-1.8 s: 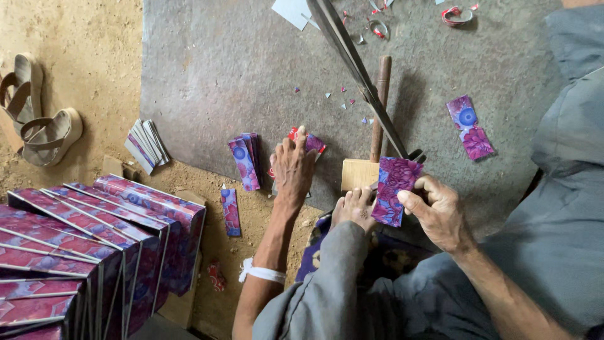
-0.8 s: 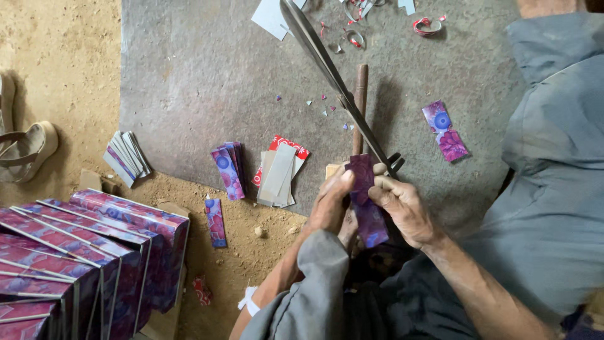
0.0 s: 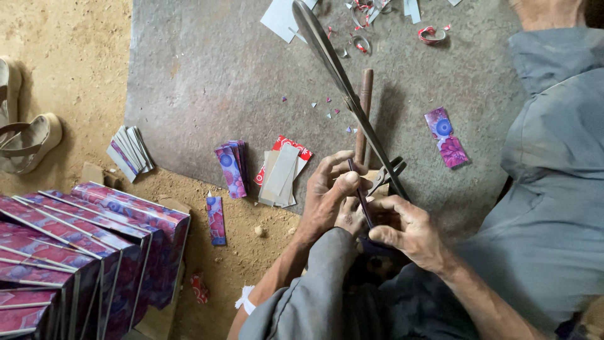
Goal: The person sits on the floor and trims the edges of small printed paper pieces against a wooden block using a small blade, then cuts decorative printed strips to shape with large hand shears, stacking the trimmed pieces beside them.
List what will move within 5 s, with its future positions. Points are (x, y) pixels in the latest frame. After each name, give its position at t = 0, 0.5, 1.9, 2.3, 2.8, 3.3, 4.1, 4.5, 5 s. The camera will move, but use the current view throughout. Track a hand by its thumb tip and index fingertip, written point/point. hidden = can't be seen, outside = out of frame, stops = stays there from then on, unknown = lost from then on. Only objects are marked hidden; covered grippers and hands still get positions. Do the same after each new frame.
large metal hand shears: (353, 104) (353, 104) (370, 89) (374, 92) (378, 92) (379, 93) (369, 95) stops
bunch of purple printed strips: (361, 195) (385, 178) (337, 44) (339, 48) (340, 41) (340, 40) (332, 38) (345, 54) (348, 52)
purple printed strip: (360, 194) (383, 178) hidden hidden hidden hidden hidden hidden hidden
left hand: (353, 178)/(352, 154) (357, 174)/(356, 158) (320, 52)/(335, 60) (324, 55)/(338, 68) (324, 54)/(338, 67) (323, 51)/(337, 65) (302, 32)/(319, 43) (315, 46)/(324, 56) (317, 42)/(329, 49)
right hand: (373, 234)/(368, 207) (397, 204)/(400, 182) (423, 213)/(419, 190) (423, 213)/(422, 187) (423, 208)/(421, 182) (421, 204)/(418, 182) (422, 221)/(416, 210) (423, 223)/(418, 203) (415, 215)/(410, 186)

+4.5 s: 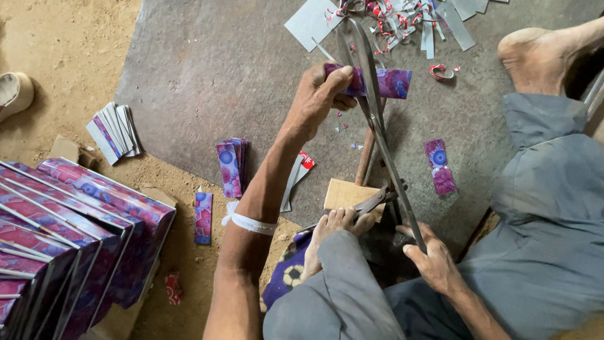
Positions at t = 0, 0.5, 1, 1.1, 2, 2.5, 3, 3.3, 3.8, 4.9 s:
bunch of purple printed strips: (368, 82) (371, 81) (365, 74) (362, 75) (397, 198) (404, 216) (336, 5) (360, 60) (369, 77) (369, 78)
left hand: (343, 70)/(346, 79) (346, 66)/(352, 74) (340, 83)/(351, 82) (338, 88)/(349, 83) (386, 223)/(387, 197) (400, 219)/(402, 225) (318, 18)/(329, 36) (341, 63)/(348, 80) (354, 84)/(362, 97) (349, 87)/(357, 95)
right hand: (408, 248)/(404, 227) (403, 239)/(399, 211) (400, 237)/(396, 210) (401, 237)/(399, 209) (410, 222)/(417, 201) (413, 236)/(400, 213) (394, 221)/(396, 209) (409, 242)/(409, 215) (411, 249)/(410, 222) (405, 234)/(403, 213)

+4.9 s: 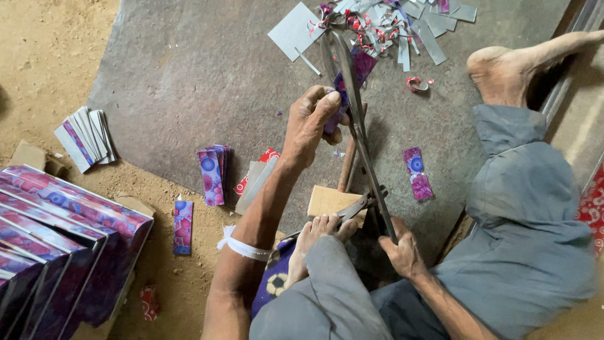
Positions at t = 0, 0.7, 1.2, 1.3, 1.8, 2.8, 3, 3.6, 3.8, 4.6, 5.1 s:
bunch of purple printed strips: (348, 89) (348, 88) (349, 91) (350, 91) (352, 91) (347, 94) (299, 48) (317, 173) (305, 186) (294, 191) (369, 176)
left hand: (330, 97)/(337, 105) (321, 73)/(327, 86) (326, 77)/(330, 84) (326, 77)/(331, 84) (327, 75)/(332, 81) (324, 103)/(331, 97) (273, 74)/(282, 72) (304, 193)/(299, 189) (290, 192)/(285, 200) (275, 189)/(282, 197) (293, 183)/(306, 190)
right hand: (384, 238)/(382, 218) (388, 252)/(386, 232) (385, 249)/(385, 222) (384, 248)/(383, 219) (381, 243)/(379, 216) (388, 253)/(387, 218) (387, 250)/(389, 221) (311, 185)/(310, 187) (305, 202)/(315, 202) (310, 213)/(310, 188) (349, 211)/(353, 194)

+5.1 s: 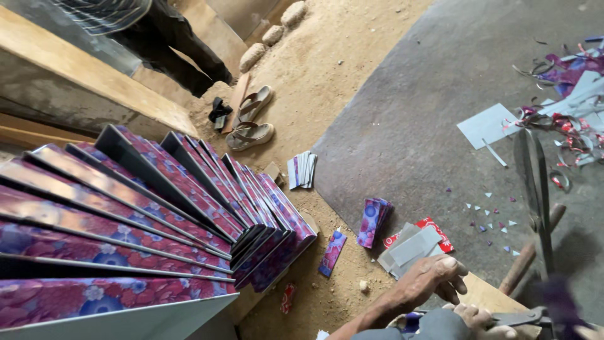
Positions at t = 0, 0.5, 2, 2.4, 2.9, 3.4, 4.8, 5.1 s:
bunch of purple printed strips: (562, 304) hidden outside stops
grey card strip: (415, 246) (415, 246) (420, 255) (460, 288) (518, 326) (513, 327) (497, 312) (507, 312)
purple printed strip: hidden hidden (372, 230) (372, 230) (369, 222) (372, 222) (472, 288) (481, 293)
left hand: (451, 264)/(462, 279) (465, 296)/(463, 291) (409, 261)/(410, 252) (449, 286)/(451, 283) (380, 233)/(360, 218) (377, 234)/(361, 221) (481, 290)/(483, 288) (478, 293)/(484, 297)

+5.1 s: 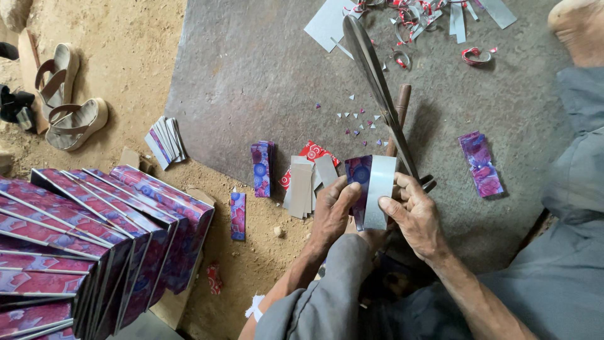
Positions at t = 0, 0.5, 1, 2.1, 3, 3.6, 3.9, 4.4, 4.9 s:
large metal hand shears: (390, 117) (390, 117) (390, 117) (390, 117) (401, 103) (405, 111) (406, 110) (407, 113) (410, 114)
grey card strip: (379, 192) (378, 191) (373, 216) (385, 202) (357, 48) (378, 61) stops
purple printed strip: (358, 185) (359, 182) (369, 216) (383, 202) hidden hidden hidden hidden hidden
left hand: (356, 186)/(362, 186) (365, 188)/(368, 184) (361, 176)/(371, 165) (380, 187)/(377, 163) (338, 65)/(352, 77) (360, 66)/(376, 72) (366, 69)/(378, 80) stops
right hand: (385, 201)/(386, 177) (369, 222)/(388, 178) (369, 243)/(377, 201) (395, 236)/(391, 210) (436, 213)/(449, 188) (445, 236)/(443, 213) (448, 241)/(446, 217) (446, 236)/(441, 216) (443, 229)/(439, 216)

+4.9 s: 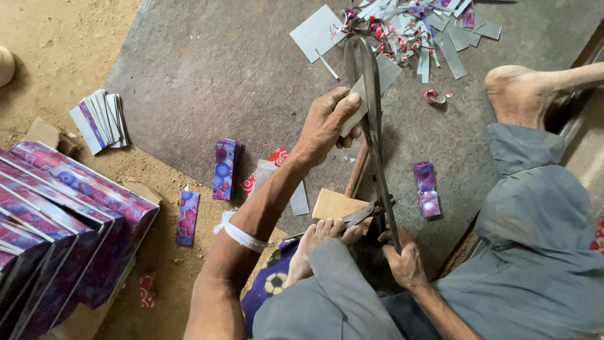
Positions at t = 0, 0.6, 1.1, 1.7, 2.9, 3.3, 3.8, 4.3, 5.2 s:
grey card strip: (369, 94) (358, 78) (368, 101) (368, 101) (415, 201) (393, 230) (375, 157) (344, 48) (366, 96)
left hand: (355, 96)/(361, 110) (332, 94)/(346, 95) (342, 91)/(349, 96) (342, 89)/(349, 91) (395, 223)/(395, 210) (386, 231)/(391, 215) (360, 161)/(364, 171) (331, 53)/(342, 67) (350, 98)/(355, 115)
right hand: (387, 246)/(385, 234) (392, 263)/(387, 245) (390, 266)/(386, 248) (384, 253)/(385, 226) (410, 216)/(414, 197) (410, 251)/(403, 235) (414, 242)/(430, 213) (389, 251)/(391, 228) (389, 257)/(390, 228)

